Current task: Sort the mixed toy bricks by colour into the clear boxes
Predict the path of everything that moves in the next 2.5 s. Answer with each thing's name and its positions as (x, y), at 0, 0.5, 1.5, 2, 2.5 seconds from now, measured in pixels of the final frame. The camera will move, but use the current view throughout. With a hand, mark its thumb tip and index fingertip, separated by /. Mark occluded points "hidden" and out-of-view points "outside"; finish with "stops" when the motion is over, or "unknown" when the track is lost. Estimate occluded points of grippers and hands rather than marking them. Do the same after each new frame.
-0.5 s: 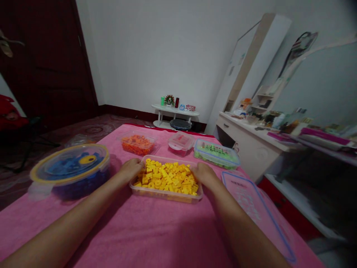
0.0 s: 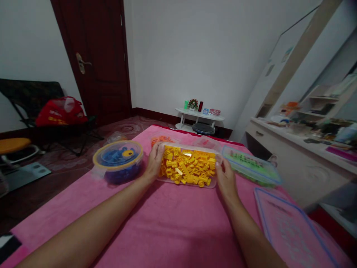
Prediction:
clear rectangular box (yellow bricks): (188, 165) (191, 161) (198, 170) (201, 167) (205, 158)
yellow toy bricks: (188, 167) (187, 173) (187, 192) stops
right hand: (218, 163)/(217, 156) (216, 175)/(210, 164) (218, 171)/(222, 164) (224, 167)/(225, 163) (228, 164)/(230, 158)

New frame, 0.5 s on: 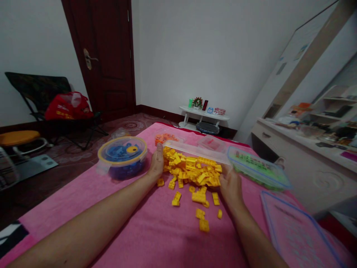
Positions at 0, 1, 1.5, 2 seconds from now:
clear rectangular box (yellow bricks): (195, 160) (203, 169) (207, 167) (211, 158)
yellow toy bricks: (191, 173) (192, 192) stops
right hand: (221, 176)/(215, 165) (224, 172)/(228, 165) (231, 168)/(232, 164) (235, 165)/(237, 159)

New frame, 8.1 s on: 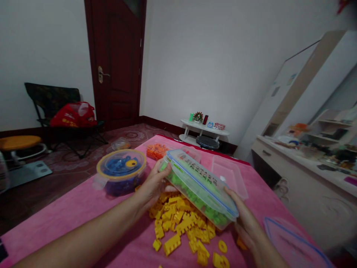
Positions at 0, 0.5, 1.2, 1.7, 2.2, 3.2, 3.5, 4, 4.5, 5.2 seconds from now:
clear rectangular box (green bricks): (198, 191) (211, 185) (207, 184) (222, 209) (213, 197) (210, 191) (206, 190) (200, 175) (192, 178) (193, 180)
blue-rimmed lid with writing: (200, 179) (197, 173) (198, 170) (265, 168) outside outside (304, 263) stops
green toy bricks: (198, 192) (207, 182) (202, 180) (219, 206) (211, 193) (207, 190) (205, 187) (199, 174) (194, 179) (186, 206)
left hand: (173, 165)/(173, 158) (170, 169)/(173, 163) (169, 168)/(174, 162) (174, 176)/(183, 169) (171, 173)/(176, 166) (170, 171)/(176, 162) (170, 171)/(175, 162) (167, 169)/(168, 153) (181, 182)/(176, 161) (176, 180)/(179, 174)
right hand: (223, 188)/(216, 187) (239, 185)/(233, 177) (223, 213)/(218, 189) (339, 176)/(318, 174) outside outside outside (222, 187)/(218, 185) (208, 198)/(218, 184) (209, 206)/(223, 191)

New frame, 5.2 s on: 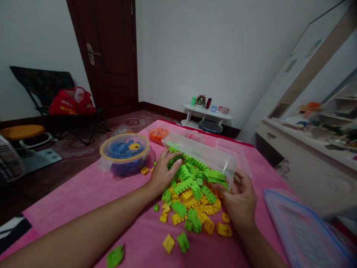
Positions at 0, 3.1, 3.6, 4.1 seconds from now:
clear rectangular box (green bricks): (201, 158) (261, 167) stops
green toy bricks: (192, 182) (195, 191) stops
left hand: (181, 160)/(184, 155) (187, 170)/(189, 161) (187, 170)/(189, 160) (189, 177)/(193, 162)
right hand: (215, 182)/(230, 169) (183, 214)/(180, 215) outside (157, 244)/(153, 241)

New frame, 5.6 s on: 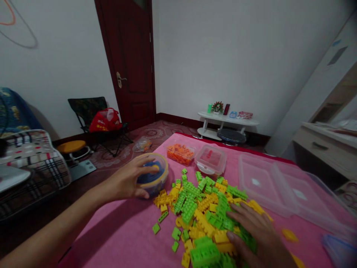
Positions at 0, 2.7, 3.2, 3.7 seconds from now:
yellow toy bricks: (208, 217) (209, 225) stops
green toy bricks: (209, 212) (230, 240) stops
round clear container: (150, 179) hidden hidden (171, 166)
round yellow-rimmed lid: (150, 170) outside outside outside
blue toy bricks: (150, 181) hidden hidden (173, 167)

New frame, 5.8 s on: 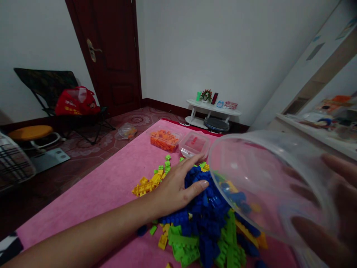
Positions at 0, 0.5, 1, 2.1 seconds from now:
round clear container: (271, 188) (138, 163) hidden (101, 176)
small clear pink-rimmed lid: (195, 144) (195, 144) (195, 143) (221, 136)
left hand: (208, 184)/(206, 155) (130, 150)/(138, 146) unknown
right hand: (281, 207)/(324, 164) (238, 196)/(234, 172) (192, 162)/(189, 148) (230, 145)/(230, 145)

